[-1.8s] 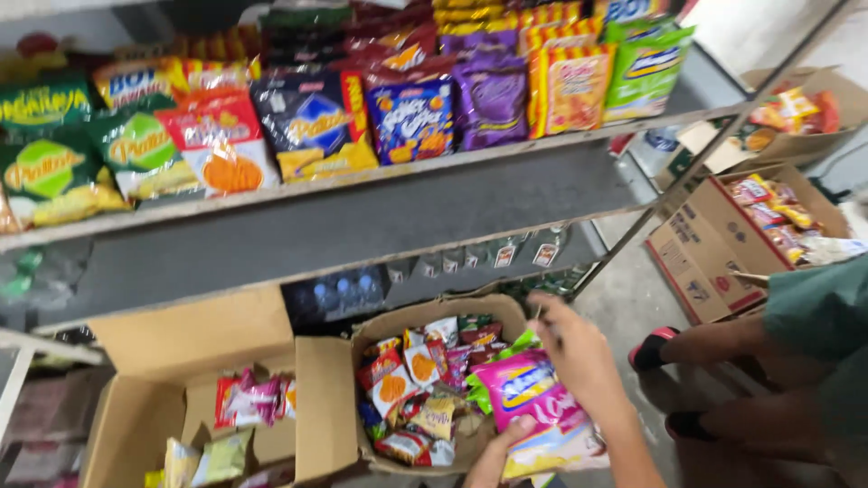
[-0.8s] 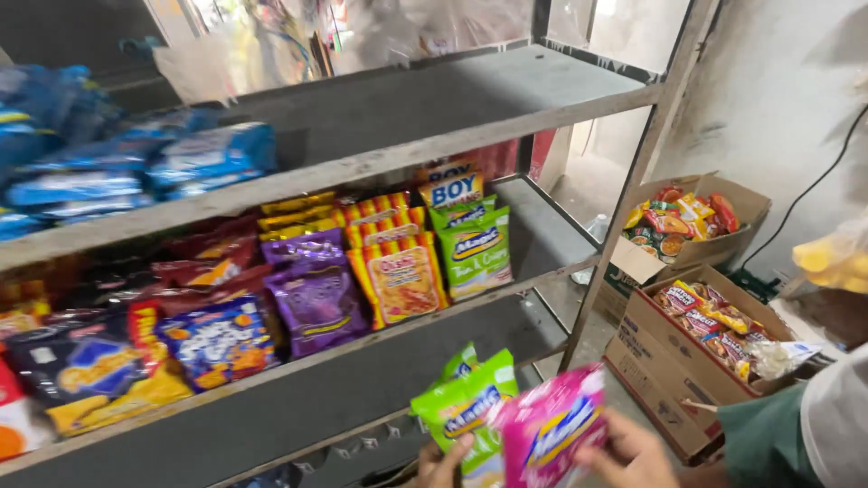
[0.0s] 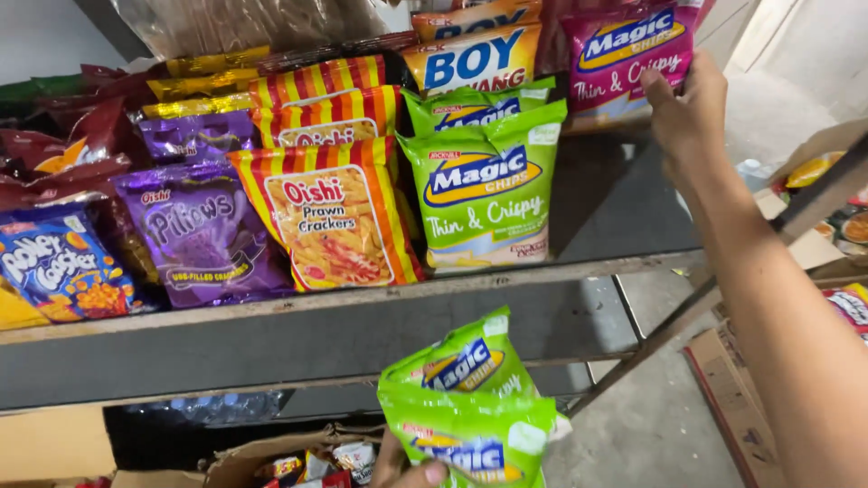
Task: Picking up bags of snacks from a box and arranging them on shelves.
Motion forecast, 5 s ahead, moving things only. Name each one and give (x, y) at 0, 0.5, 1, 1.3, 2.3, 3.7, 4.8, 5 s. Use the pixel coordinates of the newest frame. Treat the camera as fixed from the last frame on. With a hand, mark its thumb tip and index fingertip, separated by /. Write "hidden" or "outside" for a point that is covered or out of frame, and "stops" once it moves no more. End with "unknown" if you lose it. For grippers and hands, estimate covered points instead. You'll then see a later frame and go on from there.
pink Magic Chips bag: (628, 65) (576, 67) (578, 79) (578, 79) (578, 79) (578, 79) hidden hidden
green Magic Chips bag: hidden hidden (534, 388) (699, 166) (586, 65) (586, 65) hidden hidden
green Magic Chips bag: hidden hidden (569, 482) (539, 462) (666, 189) (607, 111) hidden hidden
right hand: (642, 71)/(655, 57) (594, 79)/(613, 70) (615, 385)/(593, 362) (687, 203)/(732, 157) (707, 121)/(671, 114) (670, 173)/(688, 128) outside outside

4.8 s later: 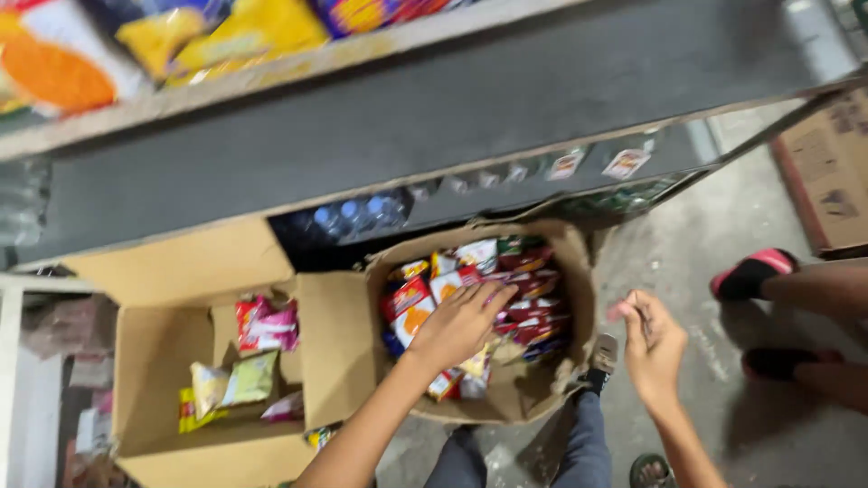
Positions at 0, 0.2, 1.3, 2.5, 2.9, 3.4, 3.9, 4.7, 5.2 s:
blue Fish Crackers bag: hidden hidden hidden hidden (390, 288) (390, 288) (419, 284) (426, 294) (426, 294)
tan snack bag: (475, 361) (475, 361) (466, 317) (370, 305) stops
red and white Rinbee bag: (411, 312) (411, 312) (411, 312) (367, 310) (387, 331) stops
red and white Rinbee bag: (454, 285) (454, 285) (454, 285) (454, 285) (492, 290) (465, 288) stops
red Chippy bag: hidden hidden (412, 332) (375, 320) stops
pale green snack bag: hidden hidden hidden (400, 347) (397, 302) (419, 305) (395, 313) (397, 317) hidden
left hand: (489, 324)/(509, 284) (413, 356)/(428, 329) (404, 391)/(403, 381) (402, 378)/(397, 368) (394, 325)/(382, 312) (436, 349)/(426, 321) (404, 350)/(393, 328) (403, 354)/(394, 331) (406, 352)/(398, 334)
right hand: (626, 305)/(622, 301) (546, 364)/(543, 366) (454, 346)/(455, 338) (394, 309)/(384, 274) (480, 327)/(469, 307) (434, 295)/(428, 283) (444, 302)/(445, 288) (445, 320)/(445, 311) (452, 295)/(446, 281)

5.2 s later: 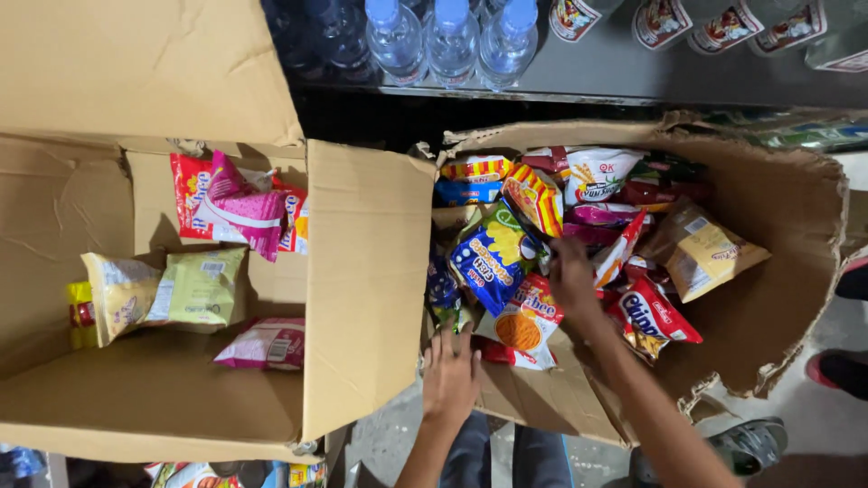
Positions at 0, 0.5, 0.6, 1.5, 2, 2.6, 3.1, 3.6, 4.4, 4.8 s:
right hand: (556, 267)/(552, 241) (572, 230)/(570, 217) (586, 232)/(581, 222) unknown

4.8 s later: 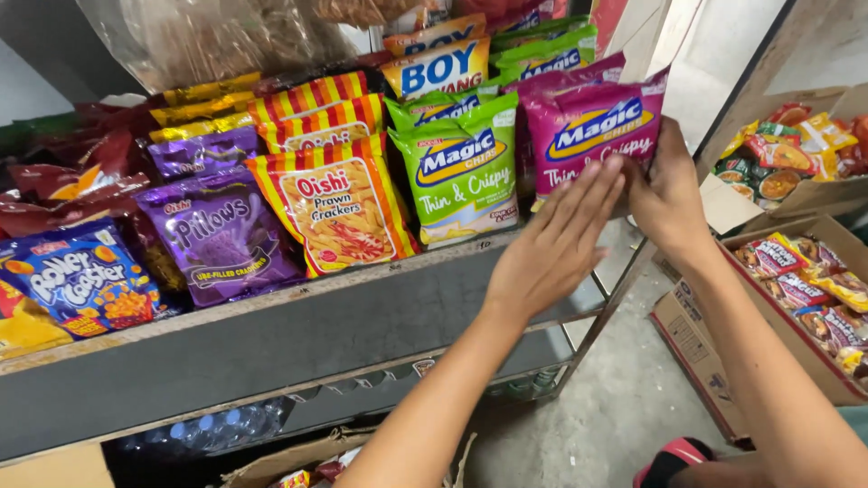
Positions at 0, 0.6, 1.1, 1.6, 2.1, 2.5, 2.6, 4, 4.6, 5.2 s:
pink Magic Chips bag: (597, 138) (588, 126) (582, 138) (593, 173) (593, 173) hidden hidden hidden hidden hidden
left hand: (610, 246)/(617, 175) (618, 220)/(612, 131) (607, 207)/(598, 132) (559, 300)/(595, 264) outside/(322, 480) outside outside outside outside outside
right hand: (624, 157)/(634, 122) (610, 162)/(625, 151) (609, 193)/(635, 144) (635, 215)/(665, 174) (458, 376)/(465, 376) outside outside outside outside outside

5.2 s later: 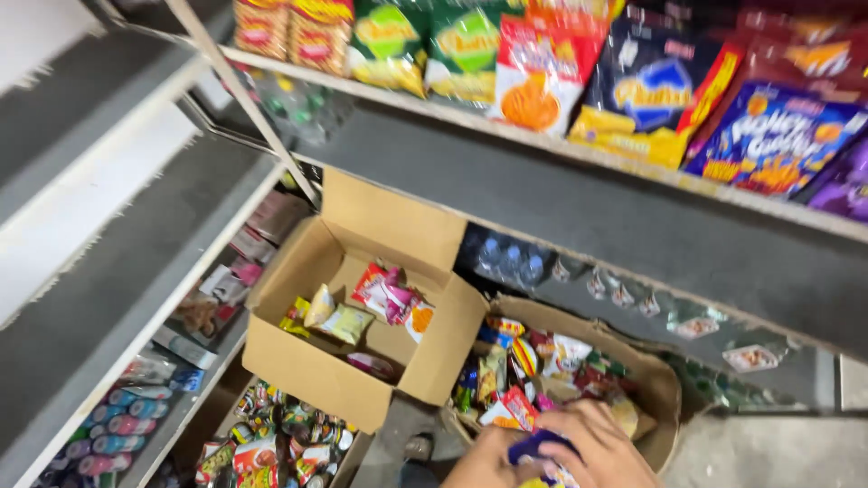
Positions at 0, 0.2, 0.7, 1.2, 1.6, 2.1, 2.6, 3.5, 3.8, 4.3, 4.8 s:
blue Fish Crackers bag: (542, 461) (503, 373) (487, 125) (480, 45) (475, 52) (475, 43) (471, 28) (463, 41) (462, 37) (467, 31) (455, 35)
left hand: (547, 472)/(552, 447) (492, 371)/(489, 359) (397, 125)/(381, 101) (417, 74)/(413, 35) (448, 76)/(454, 25) (459, 76)/(463, 26) (474, 61)/(479, 19) (481, 77)/(486, 30) (479, 76)/(487, 29) (456, 85)/(461, 42) (404, 74)/(379, 34)
right hand: (547, 451)/(548, 421) (561, 387)/(592, 340) (491, 154)/(504, 139) (496, 71)/(509, 44) (491, 82)/(506, 58) (463, 100)/(489, 53) (481, 81)/(489, 57) (484, 56)/(487, 16) (497, 108)/(506, 85) (458, 122)/(459, 77) (435, 117)/(426, 67)

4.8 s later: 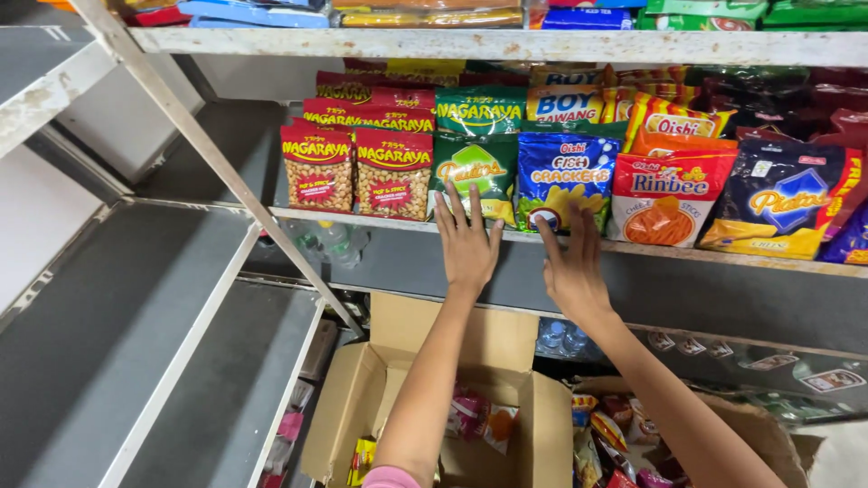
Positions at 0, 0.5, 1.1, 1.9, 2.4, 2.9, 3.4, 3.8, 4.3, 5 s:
blue Fish Crackers bag: hidden hidden hidden (544, 472) (544, 472) (544, 472) (544, 472) (542, 467) (570, 457) outside
left hand: (500, 220)/(469, 185) (502, 219)/(487, 183) (558, 305)/(551, 269) outside outside outside outside outside (567, 485)/(554, 463) outside
right hand: (547, 263)/(540, 219) (556, 263)/(542, 218) (563, 328)/(565, 326) outside outside unknown

